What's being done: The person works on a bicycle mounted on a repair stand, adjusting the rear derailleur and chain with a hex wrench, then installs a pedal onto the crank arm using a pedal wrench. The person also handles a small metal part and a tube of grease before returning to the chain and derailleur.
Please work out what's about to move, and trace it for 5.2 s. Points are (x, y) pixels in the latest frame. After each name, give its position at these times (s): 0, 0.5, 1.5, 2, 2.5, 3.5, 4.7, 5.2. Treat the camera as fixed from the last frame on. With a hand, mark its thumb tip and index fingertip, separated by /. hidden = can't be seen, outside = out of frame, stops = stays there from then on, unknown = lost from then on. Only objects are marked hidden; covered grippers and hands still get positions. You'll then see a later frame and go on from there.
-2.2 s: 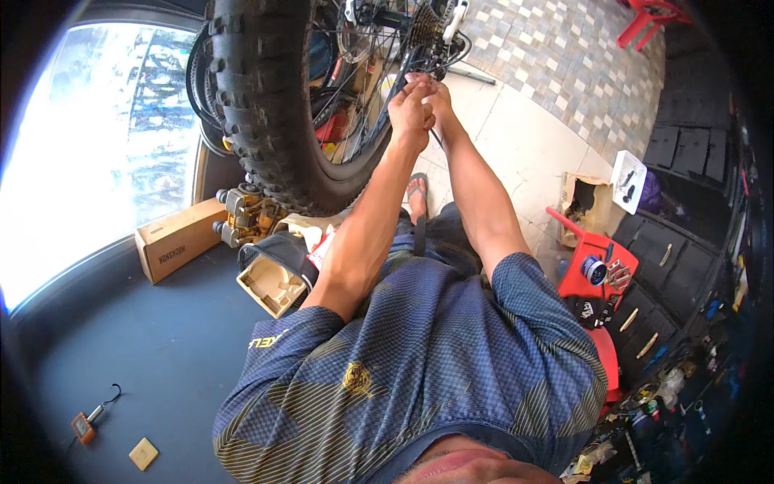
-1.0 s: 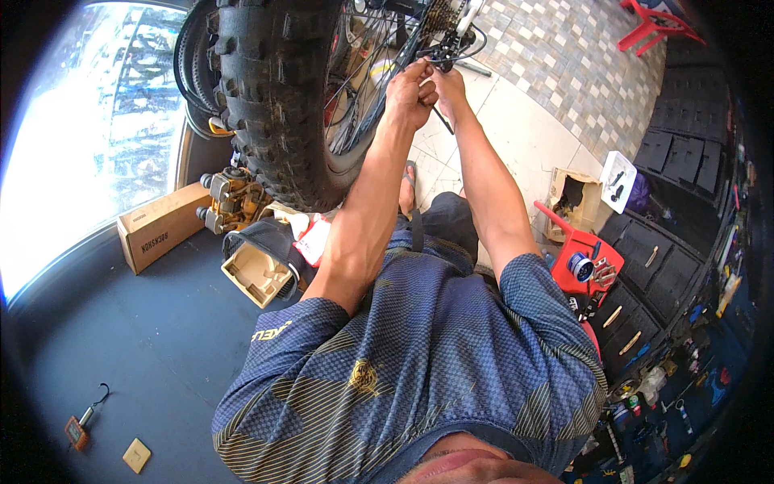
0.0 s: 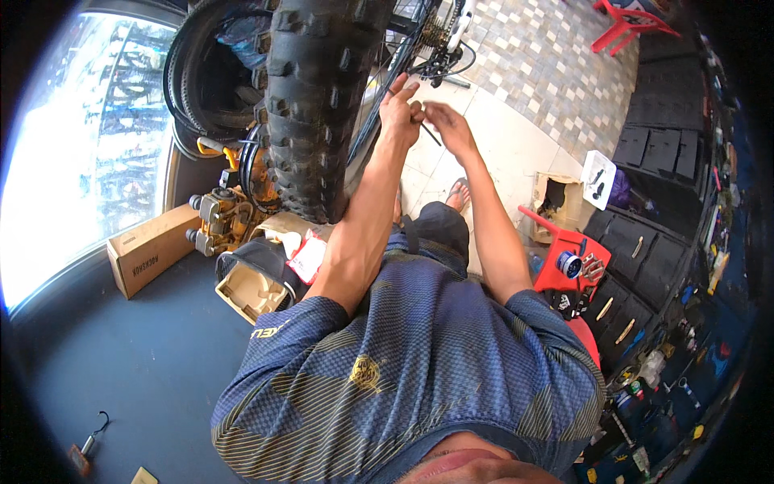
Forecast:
L-shaped hex wrench: (427, 129) (410, 135) (411, 119) (410, 113) (393, 115) (406, 109) (410, 113) (404, 117)
left hand: (412, 90)/(406, 76) (410, 98)/(412, 95) (411, 92)/(404, 93) (410, 184)/(406, 157) (306, 118)/(312, 112) (394, 59)/(406, 65) stops
right hand: (427, 110)/(425, 105) (406, 141)/(403, 136) (410, 130)/(410, 126) (408, 124)/(400, 127) (389, 113)/(391, 114) (401, 117)/(404, 121) (406, 127)/(404, 125) (401, 128)/(400, 123)

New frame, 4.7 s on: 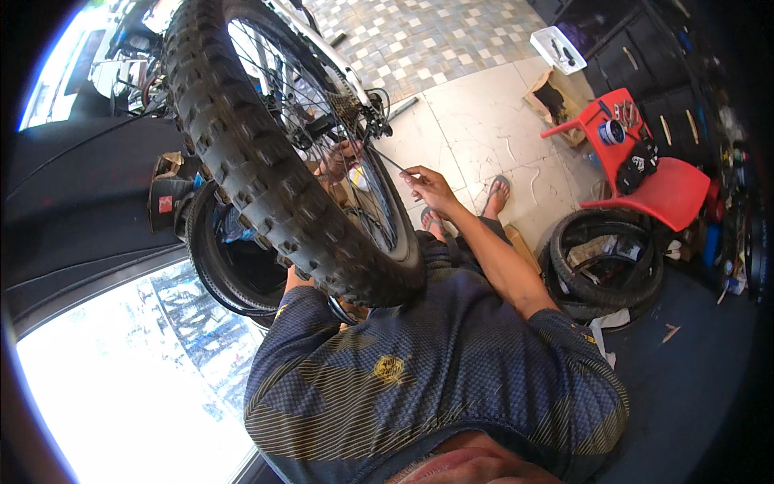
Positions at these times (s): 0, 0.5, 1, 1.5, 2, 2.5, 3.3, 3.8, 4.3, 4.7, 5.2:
right hand: (405, 179)/(403, 179) (404, 182)/(399, 180) (394, 166)/(390, 178) (396, 186)/(408, 182) (396, 184)/(409, 184) (393, 190)/(397, 186) (408, 183)/(402, 185) (419, 180)/(415, 183) (409, 182)/(405, 186) (403, 183)/(397, 190) (397, 195)/(414, 196)

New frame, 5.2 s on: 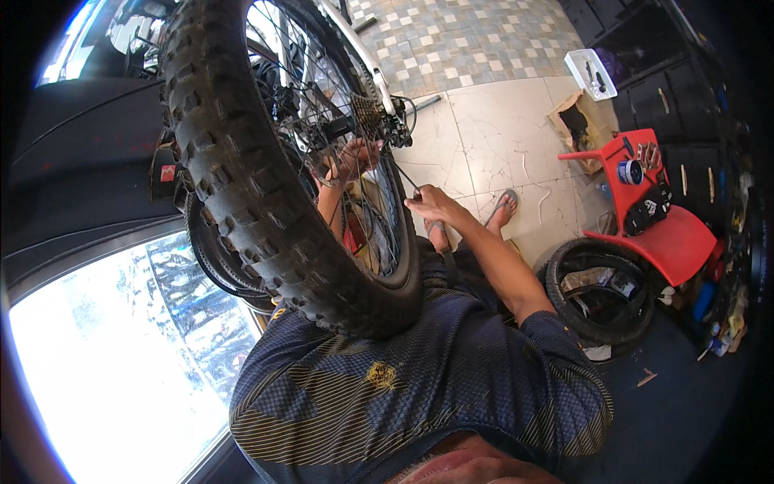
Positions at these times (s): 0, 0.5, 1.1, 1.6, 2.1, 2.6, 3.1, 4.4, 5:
L-shaped hex wrench: (411, 183) (414, 177) (410, 180) (407, 188) (411, 178) (580, 180) (630, 193) hidden hidden
metal platform pedal: (643, 157) (643, 157) (643, 157) (643, 157) (643, 157) (643, 157) (643, 157) (639, 153) (666, 173)
left hand: (364, 136)/(378, 146) (358, 142)/(377, 145) (366, 137)/(373, 149) (366, 142)/(375, 146) (356, 142)/(372, 140) (350, 241)/(357, 245) (442, 217)/(436, 226) (635, 142)/(636, 139) (639, 162)/(643, 159)
right hand: (404, 203)/(421, 205) (425, 197)/(429, 187) (416, 194)/(431, 199) (409, 207)/(428, 213) (411, 203)/(423, 208) (575, 176)/(574, 188) (614, 195)/(615, 204) (625, 173)/(624, 178) (647, 187)/(647, 191)

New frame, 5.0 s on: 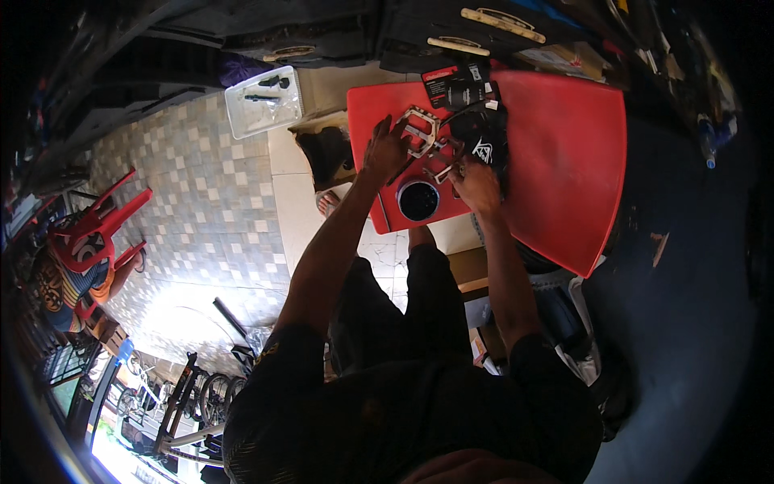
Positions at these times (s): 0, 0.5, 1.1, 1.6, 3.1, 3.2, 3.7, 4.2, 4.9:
metal platform pedal: (444, 160) (468, 119) (349, 185) (339, 222) (332, 245) (340, 258) (355, 264) (369, 233) (326, 241)
left hand: (408, 139)/(404, 118) (402, 164)/(400, 155) (351, 156)/(358, 162) (358, 183)/(356, 194) (350, 222)/(344, 215) (356, 240)/(352, 223) (373, 255)/(367, 245) (399, 248)/(379, 227) (373, 238)/(359, 212)
right hand: (452, 168)/(459, 160) (479, 139)/(490, 131) (419, 168)/(417, 135) (415, 178)/(403, 165) (396, 213)/(384, 189) (398, 226)/(390, 206) (388, 241)/(388, 227) (381, 227)/(386, 210) (369, 220)/(366, 214)

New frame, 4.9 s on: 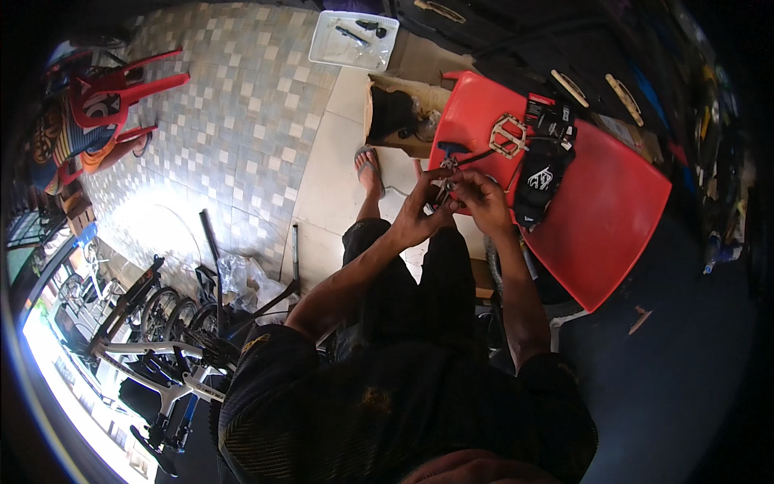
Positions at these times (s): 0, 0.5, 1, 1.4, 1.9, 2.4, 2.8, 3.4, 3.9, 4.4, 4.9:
metal platform pedal: (443, 185) (391, 169) (359, 190) (351, 187) (373, 185) (431, 135) (444, 105) (449, 112) (442, 125) (446, 134) (445, 143)
metal platform pedal: (508, 137) (508, 137) (508, 137) (508, 137) (508, 137) (501, 138) (484, 150) (459, 152) (438, 168) (440, 173) (441, 181)
left hand: (452, 204)/(448, 177) (390, 177)/(394, 171) (363, 195)/(363, 194) (364, 194)/(362, 188) (378, 196)/(376, 181) (439, 154)/(432, 126) (466, 153)/(463, 125) (457, 167)/(469, 145) (442, 175)/(451, 155) (448, 182)/(457, 164) (446, 187)/(455, 168)
right hand: (455, 188)/(452, 182) (404, 182)/(399, 171) (393, 96)/(396, 96) (388, 91)/(395, 91) (433, 117)/(434, 112) (503, 150)/(505, 159) (511, 159)/(515, 153) (514, 182)/(520, 159) (457, 182)/(468, 167) (465, 186)/(481, 169) (458, 197)/(470, 172)

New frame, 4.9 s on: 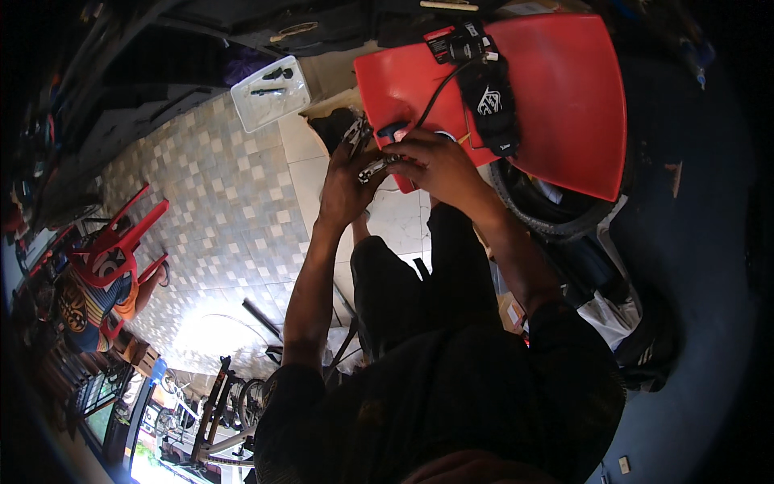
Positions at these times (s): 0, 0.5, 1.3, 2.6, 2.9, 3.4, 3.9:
metal platform pedal: (357, 134) (340, 132) (342, 144) (327, 154) (322, 156) (323, 174) (326, 176)
metal platform pedal: (377, 167) (361, 158) (373, 168) (374, 179) (369, 178) (358, 190) (360, 191)
left hand: (384, 169)/(380, 148) (370, 163)/(363, 144) (376, 175)/(371, 155) (373, 183)/(369, 165) (364, 185)/(362, 166) (356, 200)/(352, 186) (357, 198)/(354, 186)
right hand: (393, 172)/(387, 144) (459, 166)/(455, 138) (436, 169)/(418, 141) (407, 154)/(370, 142) (439, 142)/(416, 121) (475, 161)/(463, 137) (477, 174)/(457, 158)

